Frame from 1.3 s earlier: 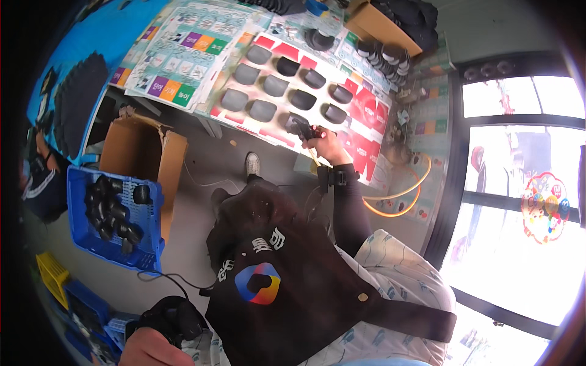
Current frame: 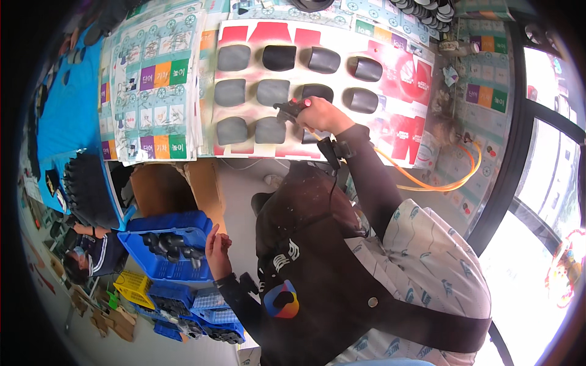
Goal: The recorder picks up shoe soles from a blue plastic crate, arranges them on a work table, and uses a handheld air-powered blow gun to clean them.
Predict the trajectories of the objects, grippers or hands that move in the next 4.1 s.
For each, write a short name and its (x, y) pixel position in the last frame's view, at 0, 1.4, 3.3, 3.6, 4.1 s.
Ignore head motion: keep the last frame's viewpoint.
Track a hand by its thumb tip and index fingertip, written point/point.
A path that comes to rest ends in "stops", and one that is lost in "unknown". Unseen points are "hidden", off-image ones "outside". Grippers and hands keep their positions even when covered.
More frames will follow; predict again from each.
black air spray gun with orange hose: (291, 110) (298, 143) (305, 49) (295, 52) (299, 55)
left hand: (218, 235)/(218, 225) (221, 252)/(220, 244) (233, 241)/(233, 234) stops
right hand: (304, 120)/(309, 124) (305, 151)/(299, 143) (314, 57)/(317, 57) (305, 57)/(305, 57) (307, 54)/(302, 54)

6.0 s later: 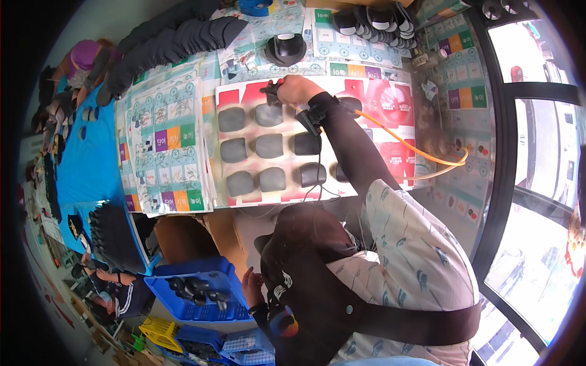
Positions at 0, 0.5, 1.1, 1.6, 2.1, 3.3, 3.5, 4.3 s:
black air spray gun with orange hose: (272, 91) (272, 85) (288, 83) (281, 98) (305, 120) (331, 185) (367, 160) (339, 180)
left hand: (252, 274)/(253, 268) (254, 274)/(253, 267) (253, 274)/(254, 269) (258, 276)/(259, 270) (260, 277)/(262, 271) (279, 291)/(281, 287) (278, 275)/(280, 270) (281, 278)/(281, 274)
right hand: (283, 97)/(287, 101) (284, 94)/(287, 98) (298, 92)/(301, 94) (292, 107)/(295, 110) (316, 139)/(321, 136) (335, 189)/(332, 182) (360, 167)/(362, 157) (347, 186)/(343, 183)

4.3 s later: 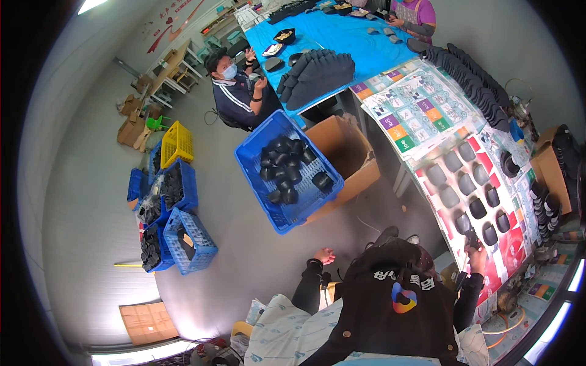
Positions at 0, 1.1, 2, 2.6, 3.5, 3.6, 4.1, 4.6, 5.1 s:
black air spray gun with orange hose: (472, 241) (469, 245) (465, 241) (467, 246) (466, 239) (467, 239) (467, 243) (466, 242) (463, 251)
left hand: (332, 251)/(334, 249) (315, 229)/(315, 224) (248, 230)/(221, 216) (234, 239)/(200, 228) (203, 261)/(177, 258) (205, 259)/(179, 256) (230, 296)/(192, 304) (230, 293)/(245, 291) (301, 208)/(305, 214)
right hand: (472, 248)/(471, 246) (467, 253)/(468, 247) (464, 250)/(464, 245) (464, 255)/(464, 249) (463, 248)/(463, 242) (463, 248)/(463, 242) (464, 251)/(464, 246) (464, 250)/(464, 245) (456, 260)/(459, 254)

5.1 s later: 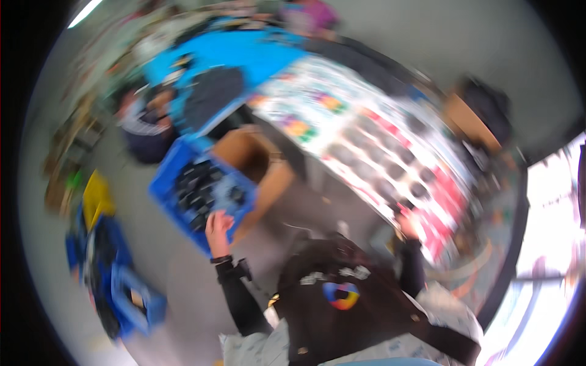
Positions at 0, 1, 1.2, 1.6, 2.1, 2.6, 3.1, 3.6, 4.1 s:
black air spray gun with orange hose: (397, 210) (397, 199) (395, 198) (397, 200) (395, 203) (398, 203) (405, 178) (404, 172) (408, 179)
left hand: (220, 221)/(226, 226) (244, 242)/(246, 241) (255, 266)/(255, 264) (258, 267)/(257, 261) (259, 265)/(260, 259) (265, 262)/(269, 257) (269, 256)/(270, 254) (279, 231)/(279, 234) (279, 229)/(279, 231)
right hand: (394, 220)/(395, 214) (399, 202)/(398, 199) (398, 201)/(396, 197) (398, 204)/(397, 200) (399, 208)/(399, 205) (402, 207)/(402, 205) (410, 182)/(406, 181) (409, 177)/(403, 173) (415, 184)/(412, 186)

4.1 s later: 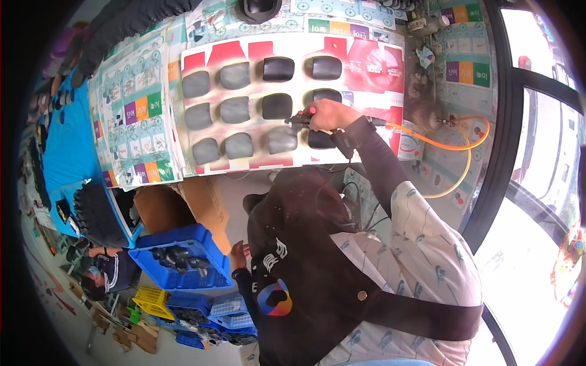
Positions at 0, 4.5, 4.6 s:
black air spray gun with orange hose: (300, 118) (276, 91) (281, 83)
right hand: (314, 122)/(313, 121) (293, 96)/(289, 88) (292, 92)/(289, 84)

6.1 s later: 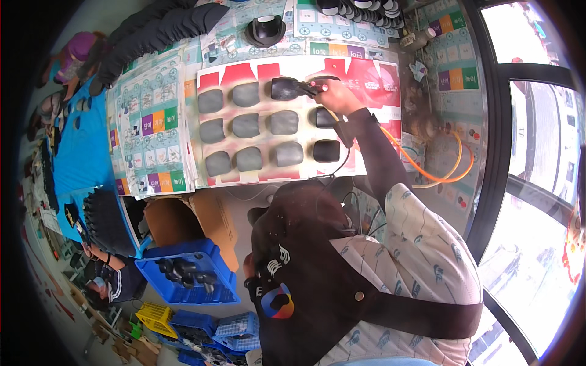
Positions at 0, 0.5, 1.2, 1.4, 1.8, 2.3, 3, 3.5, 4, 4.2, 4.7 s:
black air spray gun with orange hose: (309, 89) (306, 83) (295, 96) (295, 99) (304, 95) (306, 92) (286, 68) (292, 62) (304, 63) (310, 66) (360, 112)
right hand: (315, 98)/(313, 91) (313, 89)/(310, 86) (303, 95)/(302, 95) (304, 102)/(301, 95) (310, 99)/(307, 96) (315, 91)/(314, 92) (298, 73)/(297, 69) (304, 70)/(307, 69) (318, 72)/(322, 73) (323, 77)/(328, 78) (361, 126)/(357, 113)

